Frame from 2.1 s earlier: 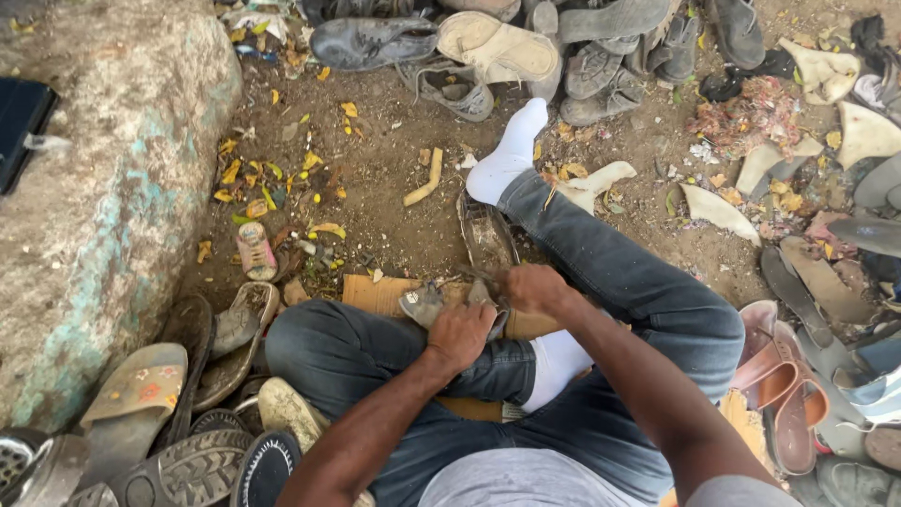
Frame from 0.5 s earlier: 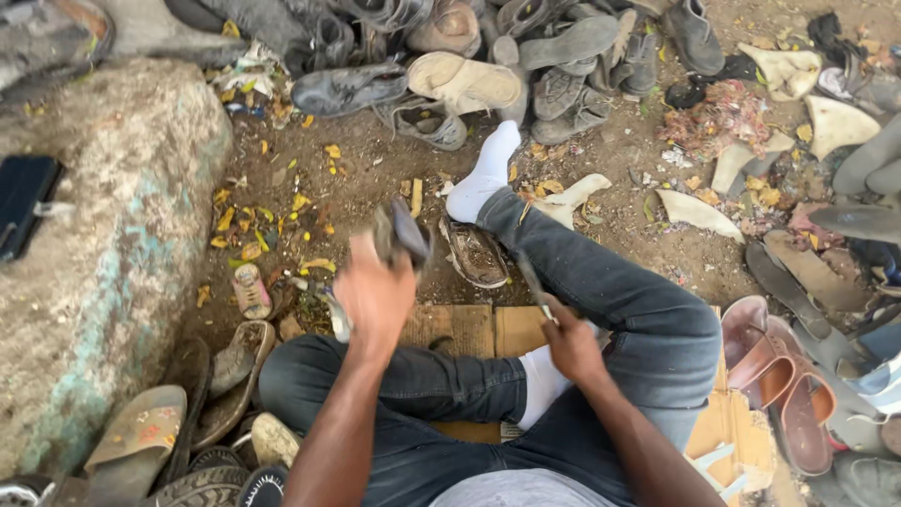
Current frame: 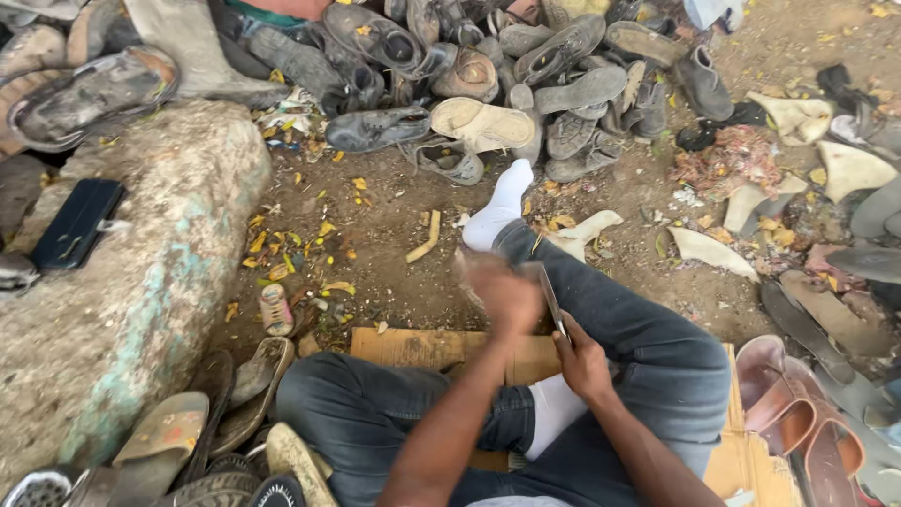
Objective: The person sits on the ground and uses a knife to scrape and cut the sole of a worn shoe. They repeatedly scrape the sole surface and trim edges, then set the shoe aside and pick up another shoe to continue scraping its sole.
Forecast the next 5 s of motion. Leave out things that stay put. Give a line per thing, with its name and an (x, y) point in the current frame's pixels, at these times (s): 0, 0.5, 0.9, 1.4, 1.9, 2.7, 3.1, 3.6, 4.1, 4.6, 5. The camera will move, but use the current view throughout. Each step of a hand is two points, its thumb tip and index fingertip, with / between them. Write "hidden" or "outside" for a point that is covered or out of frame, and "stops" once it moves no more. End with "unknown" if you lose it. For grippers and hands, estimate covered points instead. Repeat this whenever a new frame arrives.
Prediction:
knife with blue handle: (553, 306) (542, 311) (519, 305) (540, 91) (481, 271) (477, 294) (453, 274) (449, 284) (452, 285) (456, 285) (445, 280)
dark brown worn sole: (479, 277) (404, 304) (321, 282) hidden hidden hidden hidden hidden hidden hidden hidden
beige sandal: (483, 124) (483, 124) (483, 124) (472, 114) (421, 248) (419, 286) (421, 286) (423, 285) (417, 288) (430, 266) (427, 262)
left hand: (527, 282)/(505, 267) (401, 322)/(404, 312) (310, 271)/(313, 258) (424, 247)/(415, 244) (414, 240)/(417, 238) (437, 275)/(432, 266) (435, 278)/(430, 262) (423, 258)/(419, 254) (426, 302)/(406, 295) (439, 275)/(437, 270) (431, 275)/(428, 275)
right hand: (556, 339)/(561, 320) (546, 344)/(548, 316) (515, 335)/(519, 328) (518, 125)/(532, 117) (453, 294)/(474, 290) (484, 327)/(483, 328) (462, 288)/(464, 278) (460, 308)/(464, 289) (455, 303)/(457, 290) (460, 300)/(462, 289) (453, 301)/(457, 292)

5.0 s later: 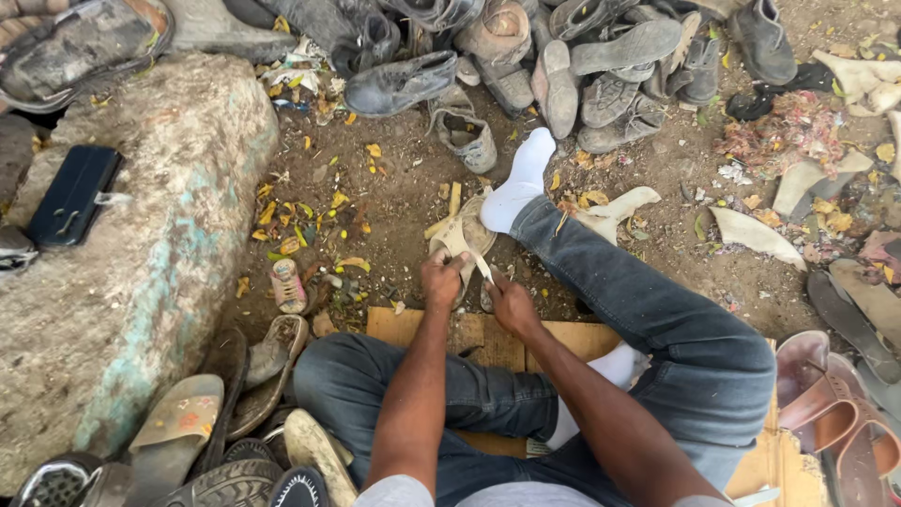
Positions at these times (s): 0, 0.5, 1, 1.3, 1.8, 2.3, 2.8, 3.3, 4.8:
knife with blue handle: (483, 266) (479, 314) (486, 317) (484, 277) (474, 261) (456, 278) (434, 288) (509, 315) (524, 226)
beige sandal: (463, 245) (464, 252) (467, 251) (470, 249) (473, 248) (470, 244) (465, 244) (465, 254) (481, 235)
beige sandal strap: hidden hidden (424, 244) (414, 228) (446, 221) (440, 236) (403, 252) (320, 283) (333, 271)
left hand: (467, 259)/(464, 259) (447, 251)/(444, 251) (404, 239)/(418, 232) (444, 257)/(424, 258) (455, 245)/(450, 251) (429, 248)/(435, 256) (387, 262)/(394, 258) (429, 260)/(390, 253) (483, 226)/(474, 227)
right hand: (491, 289)/(494, 278) (485, 325)/(487, 309) (500, 353)/(508, 352) (493, 300)/(494, 288) (479, 271)/(479, 259) (461, 290)/(463, 284) (454, 305)/(454, 292) (511, 330)/(514, 305) (529, 251)/(533, 231)

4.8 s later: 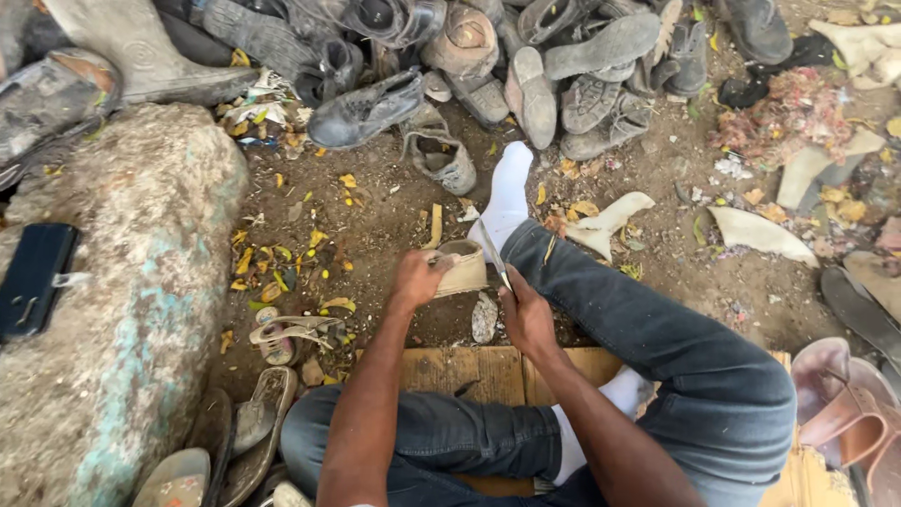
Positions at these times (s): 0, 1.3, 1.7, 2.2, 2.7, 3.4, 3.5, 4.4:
knife with blue handle: (497, 262) (507, 283) (506, 271) (506, 281) (521, 319) (527, 294) (516, 272) (461, 242)
beige sandal: (456, 269) (473, 264) (476, 264) (473, 264) (476, 265) (453, 273) (444, 277) (413, 266)
left hand: (457, 261)/(449, 259) (457, 256)/(453, 253) (460, 255)/(456, 254) (457, 255)/(457, 252) (460, 257)/(456, 257) (448, 261)/(442, 264) (438, 263)/(432, 265) (402, 246)/(400, 241)
right hand: (504, 289)/(508, 266) (520, 320)/(524, 292) (515, 309)/(520, 279) (519, 321)/(521, 287) (535, 369)/(537, 332) (513, 329)/(527, 314) (490, 307)/(512, 297) (446, 279)/(465, 284)

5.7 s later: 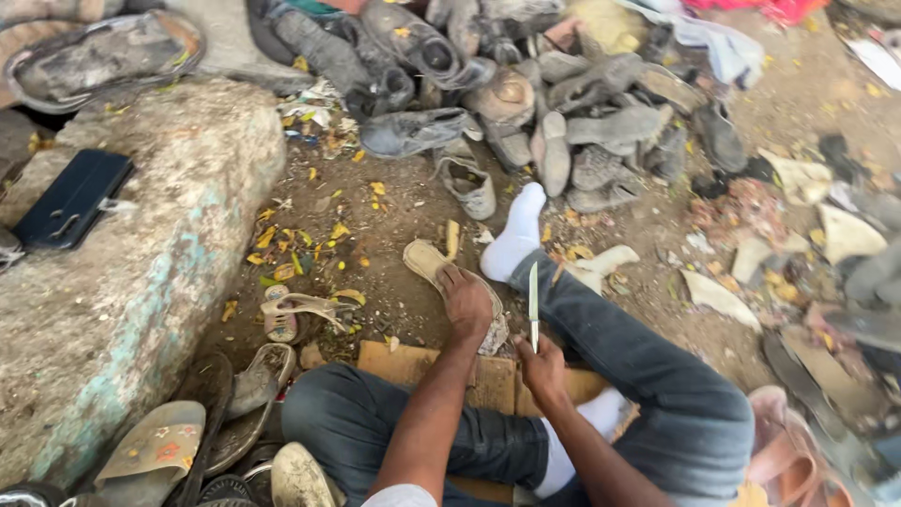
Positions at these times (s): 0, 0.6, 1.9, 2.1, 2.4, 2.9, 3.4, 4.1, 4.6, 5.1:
knife with blue handle: (534, 307) (560, 307) (528, 302) (514, 321) (511, 320) (507, 312) (524, 317) (510, 337) (525, 317) (509, 328)
beige sandal: (450, 279) (466, 290) (478, 303) (477, 307) (479, 310) (479, 303) (478, 308) (477, 307) (477, 300) (475, 297)
small whitish crumpled scrap: (494, 335) (511, 346) (519, 361) stops
left hand: (478, 284)/(460, 269) (470, 305)/(451, 290) (473, 304)/(483, 296) (472, 305)/(475, 298) (477, 313)/(478, 295) (484, 310)/(479, 298) (476, 317)/(480, 302) (478, 314)/(476, 311) (490, 303)/(470, 317) (477, 307)/(469, 318)
right hand: (517, 334)/(516, 345) (538, 339)/(535, 342) (537, 331)/(529, 341) (523, 341)/(526, 342) (521, 341)/(523, 332) (522, 334)/(523, 330) (537, 341)/(536, 329) (524, 358)/(523, 345) (534, 341)/(535, 329) (520, 348)/(521, 339)

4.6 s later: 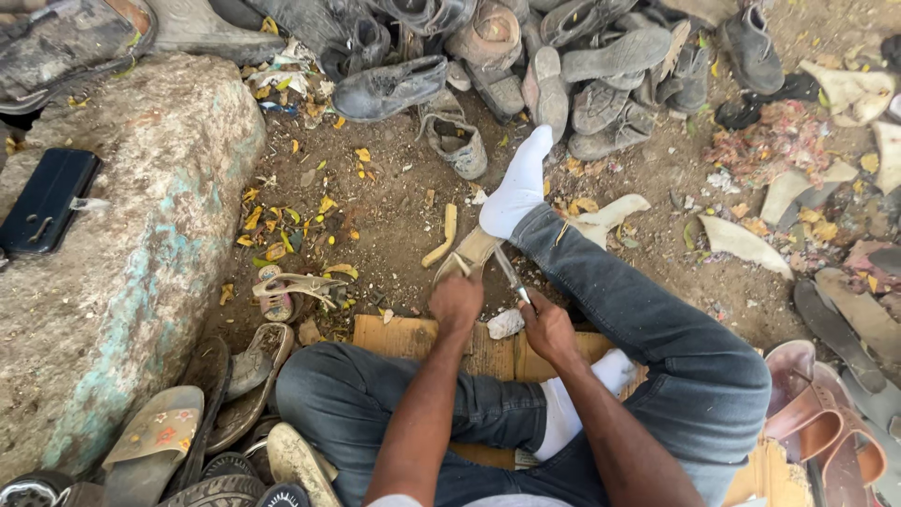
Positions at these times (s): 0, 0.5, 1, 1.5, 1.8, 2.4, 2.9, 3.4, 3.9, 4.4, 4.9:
knife with blue handle: (514, 280) (497, 292) (517, 288) (516, 314) (503, 300) (518, 362) (498, 299) (527, 317) (530, 315) (545, 298) (535, 300)
beige sandal: (465, 265) (467, 261) (485, 273) (489, 272) (486, 274) (498, 278) (492, 281) (494, 286) stops
beige heel piece: hidden hidden hidden hidden hidden hidden (477, 284) (479, 308) (483, 348) (291, 265) (283, 249)
left hand: (479, 267)/(460, 283) (470, 271)/(463, 283) (480, 276)/(479, 285) (478, 275)/(480, 286) (479, 274)/(480, 285) (482, 279)/(477, 289) (470, 297)/(470, 303) (474, 318)/(468, 327) (492, 371)/(485, 380) (460, 303)/(442, 288) (495, 330)/(494, 302)
right hand: (523, 304)/(526, 291) (508, 312)/(510, 303) (525, 318)/(530, 302) (526, 342)/(533, 319) (512, 331)/(519, 309) (519, 385)/(530, 357) (505, 319)/(510, 300) (531, 339)/(534, 313) (549, 335)/(551, 302) (552, 323)/(555, 301) (547, 329)/(553, 307)

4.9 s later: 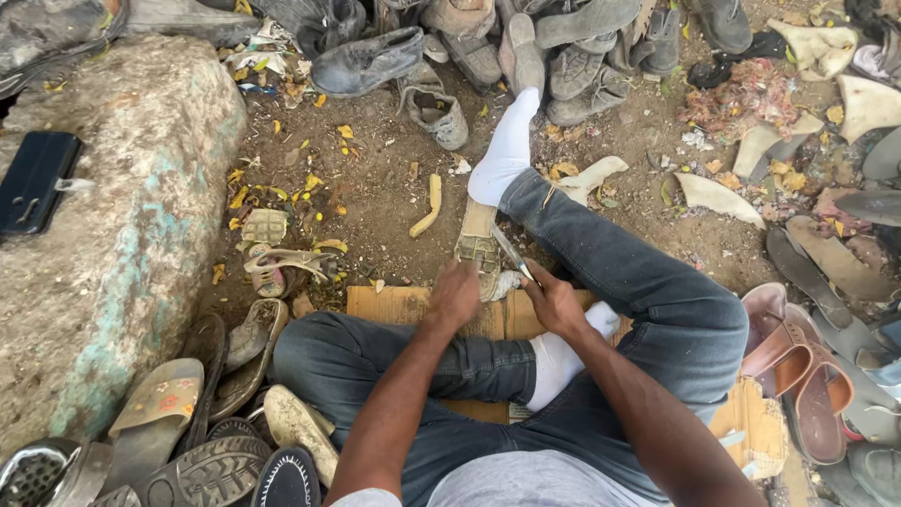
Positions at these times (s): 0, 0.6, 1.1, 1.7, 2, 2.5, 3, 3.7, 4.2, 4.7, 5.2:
knife with blue handle: (514, 255) (504, 263) (487, 269) (503, 322) (505, 309) (489, 303) (478, 293) (475, 280) (475, 252) (451, 245) (451, 247)
beige sandal: (477, 246) (472, 245) (476, 246) (483, 242) (497, 241) (497, 241) (492, 239) (476, 236) stops
left hand: (478, 287)/(475, 261) (472, 286)/(473, 274) (472, 291)/(476, 279) (487, 284)/(487, 278) (508, 272)/(502, 270) (505, 269)/(502, 268) (500, 259)/(491, 259) (438, 243)/(443, 250) (453, 258)/(441, 261) (446, 257)/(438, 262) (446, 259)/(444, 261)
right hand: (526, 281)/(532, 261) (517, 286)/(520, 267) (504, 303)/(506, 278) (506, 342)/(508, 323) (500, 324)/(506, 313) (474, 319)/(472, 328) (470, 301)/(464, 301) (478, 314)/(476, 320) (485, 269)/(484, 249) (475, 271)/(473, 259) (467, 273)/(468, 261)

